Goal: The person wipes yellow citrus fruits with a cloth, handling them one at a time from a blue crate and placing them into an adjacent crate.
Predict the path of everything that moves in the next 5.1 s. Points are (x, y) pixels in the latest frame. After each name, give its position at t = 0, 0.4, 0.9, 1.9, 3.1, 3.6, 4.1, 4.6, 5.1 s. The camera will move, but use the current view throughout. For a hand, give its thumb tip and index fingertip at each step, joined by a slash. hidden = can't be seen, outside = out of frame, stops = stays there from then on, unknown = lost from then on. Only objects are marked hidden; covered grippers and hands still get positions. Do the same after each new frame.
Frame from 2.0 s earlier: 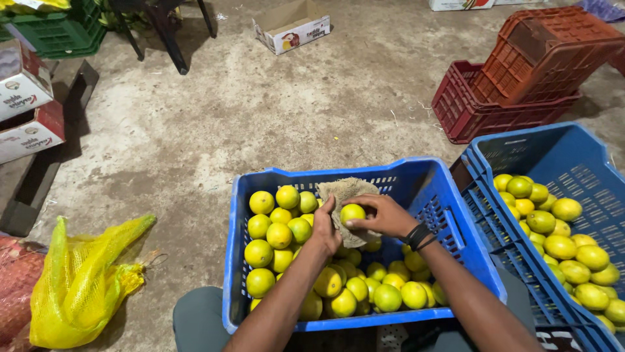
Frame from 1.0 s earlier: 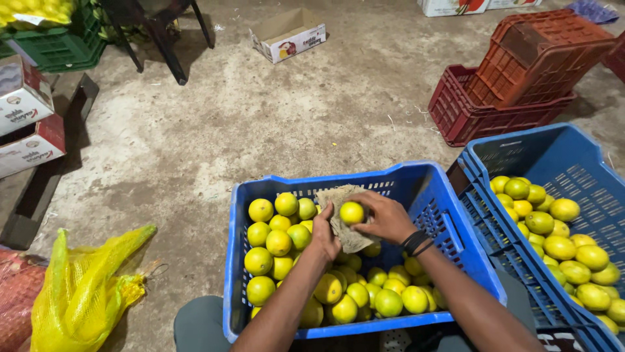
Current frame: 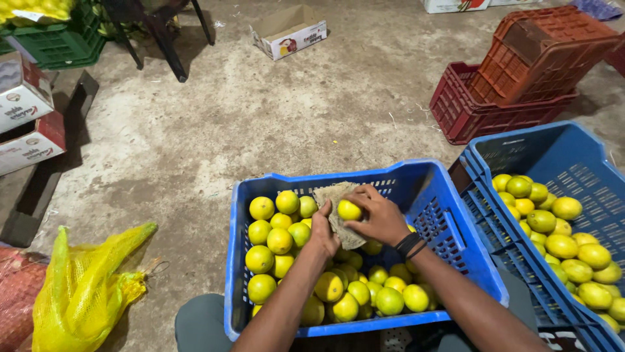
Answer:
yellow-green citrus fruit: (350, 209) (354, 208) (350, 205) (353, 203) (345, 215) (347, 221) (491, 167) hidden hidden
yellow citrus fruit: hidden hidden hidden hidden hidden hidden (408, 236) (408, 236) (392, 212)
left hand: (329, 199)/(351, 198) (334, 199)/(354, 199) (328, 194)/(348, 192) (327, 194)/(347, 191) (326, 198)/(342, 198) (329, 199)/(349, 200) (311, 195)/(330, 189) (313, 189)/(332, 186) (318, 190)/(334, 189)
right hand: (346, 226)/(345, 199) (350, 225)/(352, 197) (349, 221)/(351, 191) (352, 223)/(350, 193) (346, 229)/(340, 202) (349, 235)/(338, 210) (481, 171)/(498, 156) (387, 224)/(389, 201) (399, 241)/(400, 227)

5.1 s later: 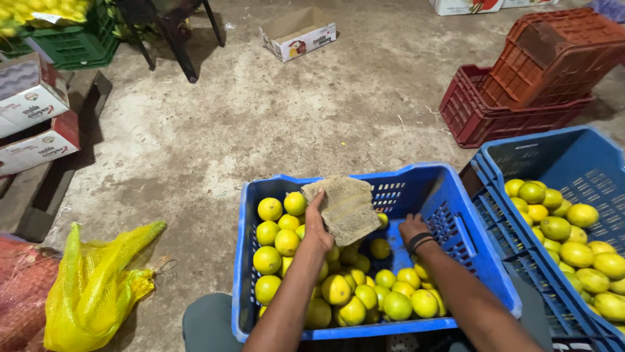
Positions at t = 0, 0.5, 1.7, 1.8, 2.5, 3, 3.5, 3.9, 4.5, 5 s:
yellow citrus fruit: (395, 213) (373, 180) (348, 200) (352, 199) (346, 215) (343, 217) (339, 215) (346, 203) (344, 216) (341, 212)
left hand: (321, 189)/(337, 189) (327, 196)/(348, 193) (324, 199)/(344, 194) (325, 197)/(343, 192) (327, 193)/(348, 194) (325, 190)/(349, 194) (323, 189)/(349, 193) (322, 192)/(342, 187) stops
right hand: (402, 242)/(402, 227) (373, 197)/(380, 170) (352, 213)/(353, 185) (352, 216)/(354, 186) (347, 225)/(342, 198) (348, 226)/(341, 199) (345, 228)/(340, 199) (347, 221)/(343, 191) (350, 225)/(342, 200) (345, 226)/(341, 194)

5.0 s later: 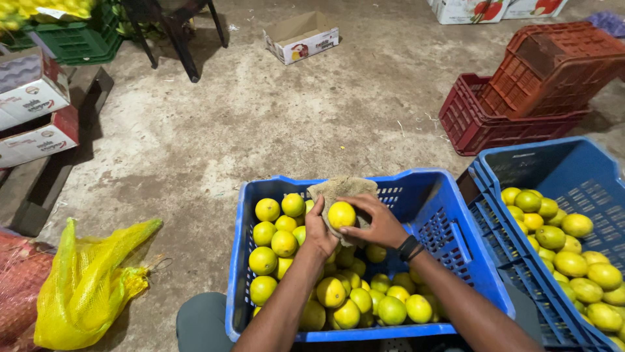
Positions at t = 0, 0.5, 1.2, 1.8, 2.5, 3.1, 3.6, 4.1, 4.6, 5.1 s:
beige wiping cloth: (343, 200) (344, 200) (341, 207) (344, 209) (344, 211) (346, 207) (345, 208) (344, 209) (342, 212) (348, 213)
yellow citrus fruit: (341, 215) (343, 212) (345, 201) (349, 207) (354, 208) (345, 221) (347, 221) (349, 216) (353, 206) (354, 206)
left hand: (321, 193)/(343, 191) (322, 191)/(346, 189) (320, 192)/(342, 188) (323, 195)/(342, 190) (328, 199)/(349, 195) (327, 197)/(353, 198) (328, 199)/(352, 199) (327, 197)/(348, 196) stops
right hand: (345, 230)/(342, 198) (349, 227)/(347, 195) (358, 202)/(360, 182) (349, 223)/(351, 190) (349, 227)/(349, 195) (349, 232)/(345, 203) (349, 236)/(340, 205) (350, 230)/(343, 202) (353, 225)/(349, 192) (348, 218)/(354, 190)

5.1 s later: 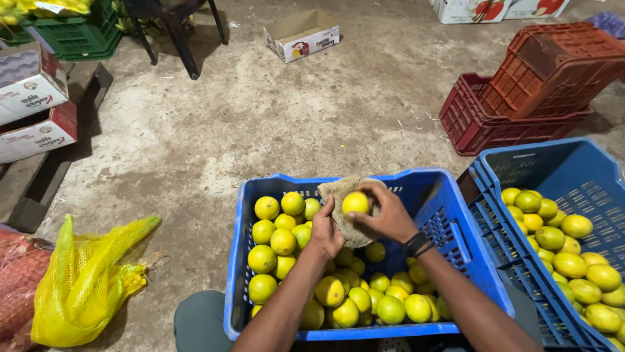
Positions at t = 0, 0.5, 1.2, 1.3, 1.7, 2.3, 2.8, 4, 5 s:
beige wiping cloth: (350, 211) (352, 209) (350, 213) (351, 212) (351, 213) (350, 213) (352, 216) (345, 198) (349, 202)
left hand: (331, 195)/(352, 192) (332, 196)/(353, 193) (335, 197)/(355, 194) (335, 197)/(356, 194) (334, 196)/(355, 194) (334, 197)/(355, 194) (337, 198)/(361, 196) (329, 189)/(340, 185) (325, 190)/(344, 187)
right hand: (350, 216)/(356, 188) (353, 227)/(350, 196) (352, 218)/(356, 184) (353, 214)/(355, 182) (353, 220)/(355, 189) (355, 219)/(355, 194) (365, 226)/(354, 190) (389, 258)/(389, 248) (398, 199)/(397, 174)

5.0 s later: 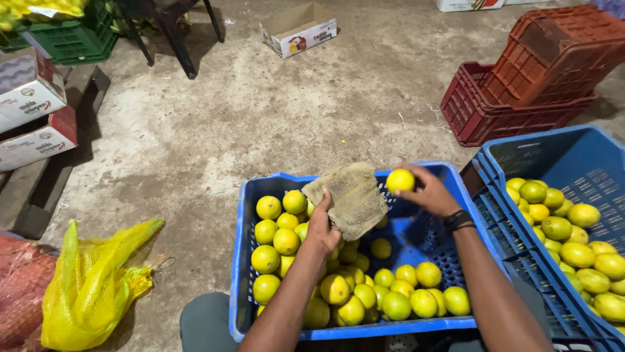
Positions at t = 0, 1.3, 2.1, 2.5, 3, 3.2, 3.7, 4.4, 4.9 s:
yellow citrus fruit: (400, 182) (356, 196) (349, 211) (352, 208) (346, 196) (345, 208) (346, 214) (354, 213) (352, 218)
left hand: (325, 188)/(345, 184) (326, 190)/(350, 188) (328, 190)/(355, 191) (330, 192)/(354, 193) (323, 190)/(347, 187) (324, 191)/(347, 189) (324, 195)/(347, 193) (327, 193)/(350, 190) (329, 199)/(353, 197)
right hand: (399, 195)/(397, 171) (357, 215)/(357, 185) (354, 220)/(346, 188) (347, 223)/(346, 192) (348, 214)/(350, 184) (349, 225)/(345, 195) (346, 230)/(341, 198) (354, 216)/(353, 190) (351, 229)/(347, 202)

